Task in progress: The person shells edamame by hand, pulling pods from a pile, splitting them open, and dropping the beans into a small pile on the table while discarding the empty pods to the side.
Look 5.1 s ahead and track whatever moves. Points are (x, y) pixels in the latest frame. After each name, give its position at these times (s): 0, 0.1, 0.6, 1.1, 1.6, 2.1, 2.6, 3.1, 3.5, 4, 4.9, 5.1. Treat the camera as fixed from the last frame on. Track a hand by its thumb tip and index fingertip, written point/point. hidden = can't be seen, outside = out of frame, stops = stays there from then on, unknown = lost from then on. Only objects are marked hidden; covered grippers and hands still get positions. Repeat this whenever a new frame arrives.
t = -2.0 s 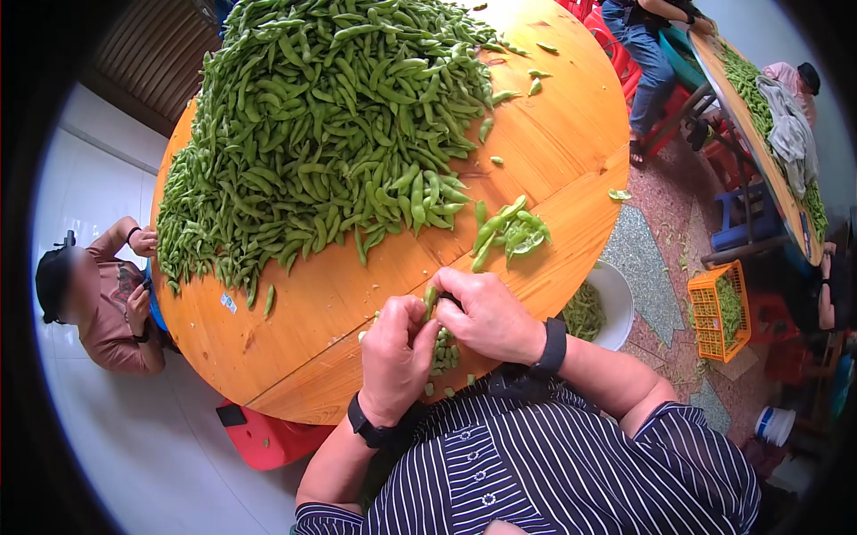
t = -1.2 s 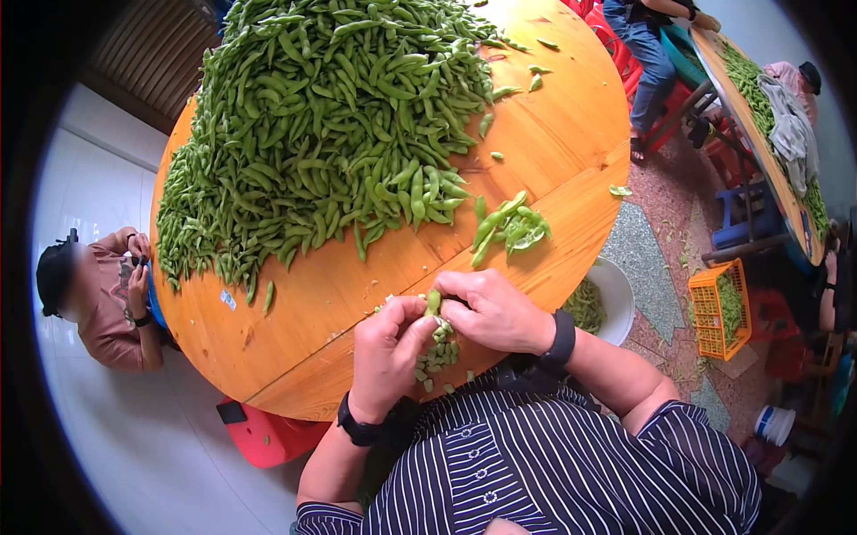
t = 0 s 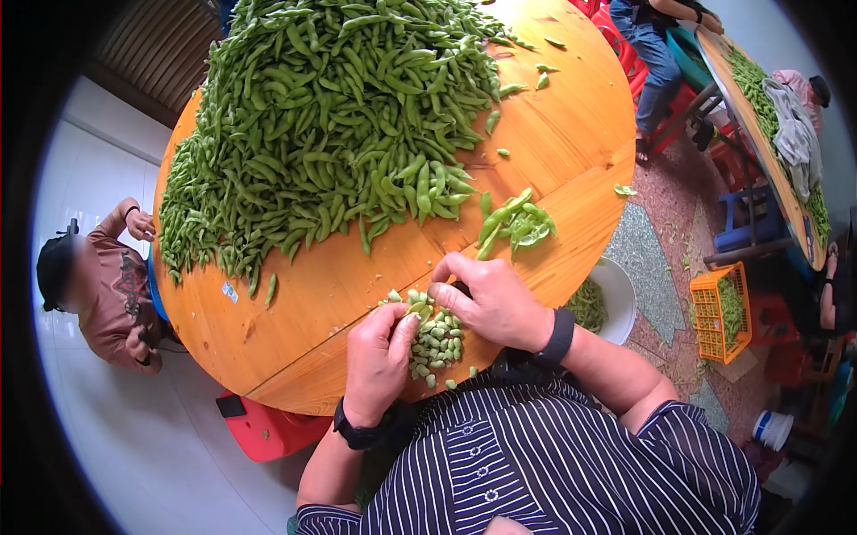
green edamame pod: (419, 309) (416, 308) (431, 310) (430, 306) (432, 302) (432, 306) (495, 279) stops
short green edamame pod: hidden hidden hidden hidden hidden (412, 308) (412, 308) (420, 307) (427, 311) (435, 314) (429, 307) (426, 308)
left hand: (411, 318)/(410, 318) (416, 324)/(411, 315) (431, 337)/(417, 323) (421, 326)/(422, 319) (410, 315)/(425, 322) (413, 316)/(429, 327) (372, 316)/(370, 313) (414, 323)/(409, 312) (428, 325)/(425, 313) (432, 328)/(428, 319) (420, 313)/(416, 305) (414, 308)/(422, 306)
right hand: (435, 291)/(445, 289) (434, 301)/(442, 292) (431, 317)/(433, 320) (433, 312)/(434, 319) (434, 314)/(431, 302) (427, 316)/(426, 307) (534, 223)/(538, 190) (462, 307)/(457, 295) (454, 311)/(446, 300) (450, 310)/(447, 300) (443, 309)/(442, 309) (440, 310)/(441, 309)

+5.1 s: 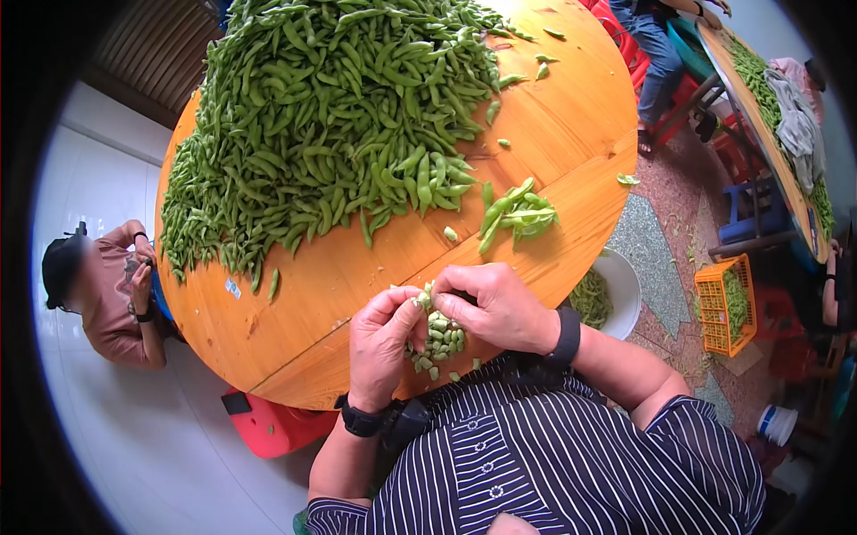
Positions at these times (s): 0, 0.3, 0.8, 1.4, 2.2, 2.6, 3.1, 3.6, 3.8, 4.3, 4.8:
green edamame pod: (497, 269) (497, 269) (497, 269) (497, 269) (497, 269) (503, 252) (514, 248) (524, 245) stops
short green edamame pod: (426, 298) (428, 301) (421, 300) (409, 305) hidden hidden hidden hidden hidden hidden hidden
green edamame pod: (366, 229) (366, 229) (366, 229) (366, 229) (366, 229) (366, 229) (369, 233) (431, 287) stops
left hand: (416, 300)/(424, 298) (420, 307)/(418, 299) (418, 303)/(413, 295) (400, 302)/(399, 324) (451, 271)/(457, 231) (438, 312)/(440, 294) (364, 247)/(358, 246) (424, 300)/(429, 298) (431, 307)/(429, 299) stops
right hand: (441, 301)/(443, 300) (440, 300)/(438, 297) (432, 299)/(429, 302) (418, 314)/(418, 308) (569, 203)/(567, 186) (509, 257)/(520, 249) (507, 261)/(497, 249) (452, 292)/(443, 288) (450, 293)/(443, 284) stops

